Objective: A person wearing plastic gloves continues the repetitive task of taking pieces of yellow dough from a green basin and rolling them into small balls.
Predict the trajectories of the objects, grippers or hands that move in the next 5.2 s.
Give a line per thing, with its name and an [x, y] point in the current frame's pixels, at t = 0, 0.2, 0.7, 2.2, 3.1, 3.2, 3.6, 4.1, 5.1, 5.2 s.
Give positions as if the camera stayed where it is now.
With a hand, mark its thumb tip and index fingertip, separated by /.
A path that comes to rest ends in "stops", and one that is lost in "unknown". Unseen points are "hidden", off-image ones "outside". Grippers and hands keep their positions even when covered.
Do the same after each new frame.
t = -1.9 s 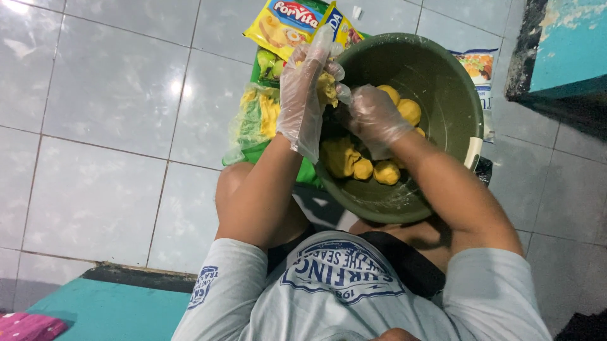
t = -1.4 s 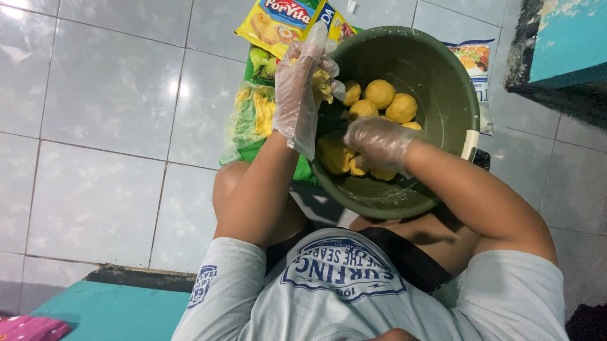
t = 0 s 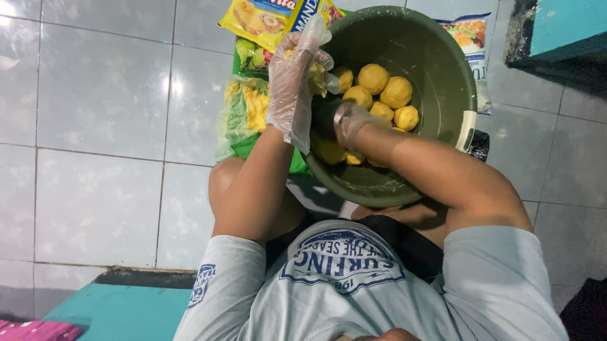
large yellow dough ball: [318, 79] [311, 80] [339, 71] [352, 99] [341, 99] [347, 97] [377, 87] [381, 99] [361, 93] [371, 95]
left hand: [309, 39]/[308, 42] [303, 42]/[302, 41] [293, 31]/[335, 28] [379, 131]/[363, 78] [338, 65]/[354, 44] [369, 67]/[362, 57] [379, 115]/[362, 50] [404, 137]/[394, 53] [388, 135]/[346, 41] [386, 150]/[357, 42]
right hand: [358, 151]/[356, 134] [345, 128]/[346, 138] [348, 76]/[370, 39] [402, 57]/[356, 33] [372, 88]/[370, 51] [344, 91]/[367, 40] [373, 56]/[365, 33] [441, 45]/[364, 44] [392, 56]/[341, 57] [410, 38]/[345, 30]

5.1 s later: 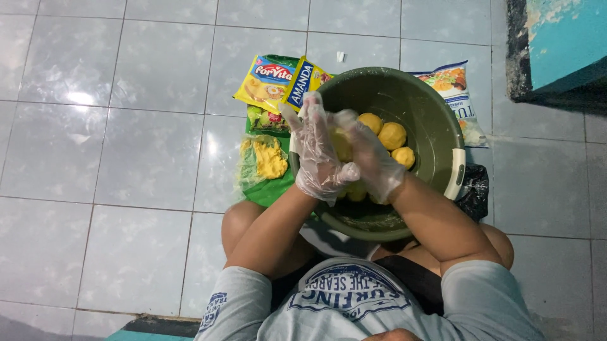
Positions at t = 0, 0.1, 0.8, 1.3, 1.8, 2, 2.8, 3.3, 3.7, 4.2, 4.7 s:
large yellow dough ball: [341, 144] [347, 145] [345, 143] [344, 141] [338, 150] [341, 156] [365, 132] [358, 126] [365, 132] [330, 143] [335, 134]
left hand: [365, 175]/[316, 110] [366, 188]/[326, 109] [357, 190]/[317, 119] [315, 123]/[333, 100] [345, 148]/[340, 125] [305, 110]/[352, 122] [289, 117]/[369, 110] [297, 125]/[361, 110] [303, 118]/[371, 119] [296, 113]/[345, 109] [297, 118]/[350, 108]
right hand: [365, 114]/[327, 118] [370, 102]/[325, 100] [343, 136]/[331, 111] [381, 145]/[354, 90] [313, 173]/[314, 124] [316, 171]/[316, 145] [369, 112]/[354, 113] [358, 118]/[354, 89] [342, 140]/[348, 119] [343, 154]/[323, 107] [334, 132]/[330, 103]

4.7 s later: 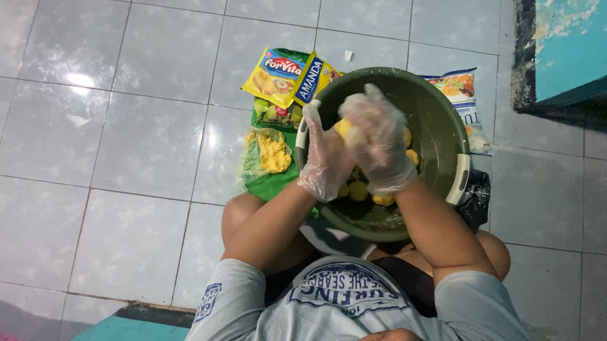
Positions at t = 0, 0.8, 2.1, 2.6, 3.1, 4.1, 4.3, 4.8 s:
large yellow dough ball: [345, 131] [374, 121] [358, 124] [376, 124] [353, 133] [374, 123] [349, 134] [347, 125]
left hand: [309, 113]/[362, 105] [317, 118]/[370, 115] [311, 113]/[369, 110] [317, 113]/[372, 121] [317, 102]/[367, 103] [309, 116]/[343, 97] [307, 103]/[354, 97] [344, 114]/[358, 100]
right hand: [345, 129]/[343, 99] [351, 118]/[355, 108] [334, 129]/[346, 115] [351, 126]/[358, 114] [345, 158]/[340, 108] [378, 98]/[357, 99] [348, 124]/[345, 92] [329, 134]/[347, 79]

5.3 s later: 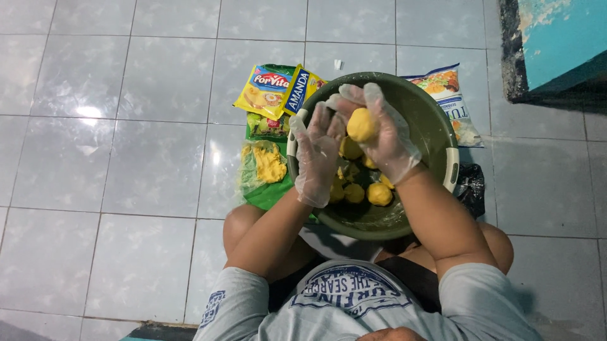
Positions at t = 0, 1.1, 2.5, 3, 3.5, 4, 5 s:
large yellow dough ball: [362, 125] [368, 120] [334, 145] [345, 129] [361, 133] [346, 129] [348, 133]
left hand: [290, 130]/[332, 104] [300, 124]/[340, 102] [297, 123]/[331, 108] [346, 132]/[352, 112] [306, 121]/[341, 118] [357, 141]/[348, 125] [304, 121]/[345, 112]
right hand: [375, 111]/[353, 95] [375, 87]/[349, 97] [357, 125]/[328, 103] [353, 109]/[352, 83] [388, 101]/[355, 108] [339, 124]/[341, 95] [363, 99]/[362, 77]

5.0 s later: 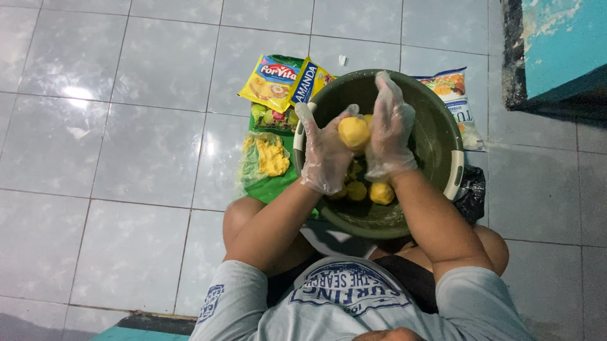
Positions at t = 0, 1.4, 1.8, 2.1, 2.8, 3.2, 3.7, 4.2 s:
large yellow dough ball: [354, 133] [349, 131] [377, 127] [343, 149] [345, 133] [359, 133] [335, 137] [388, 109]
left hand: [309, 118]/[351, 110] [305, 114]/[348, 105] [301, 120]/[354, 112] [300, 121]/[355, 112] [301, 107]/[345, 105] [302, 109]/[349, 97] [297, 115]/[343, 110] [326, 115]/[340, 96]
right hand: [372, 99]/[373, 76] [352, 113]/[348, 90] [385, 100]/[372, 102] [363, 132]/[333, 104] [335, 129]/[331, 107] [367, 95]/[360, 86] [338, 129]/[337, 95] [418, 79]/[370, 81]

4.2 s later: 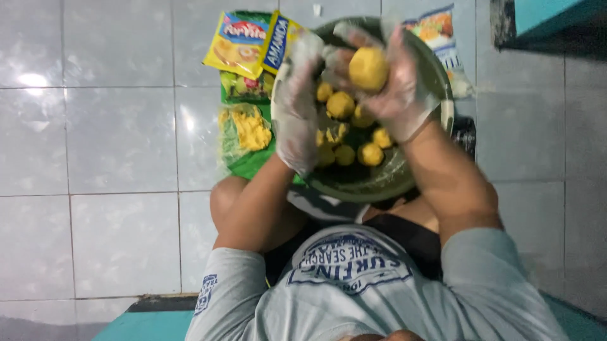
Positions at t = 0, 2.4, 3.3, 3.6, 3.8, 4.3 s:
large yellow dough ball: [369, 69] hidden hidden [384, 107] stops
small yellow dough lump: [344, 155] [344, 155] [344, 155] [347, 157] [354, 164] [359, 163]
left hand: [300, 81]/[313, 56] [404, 153]/[373, 89] [301, 89]/[310, 81] [297, 75]/[305, 98] [310, 70]/[304, 99] [320, 71]/[320, 87]
right hand: [400, 28]/[346, 35] [465, 25]/outside [350, 125]/[354, 127] [354, 163]/[367, 154] [357, 175]/[373, 161] [369, 146]/[368, 147]

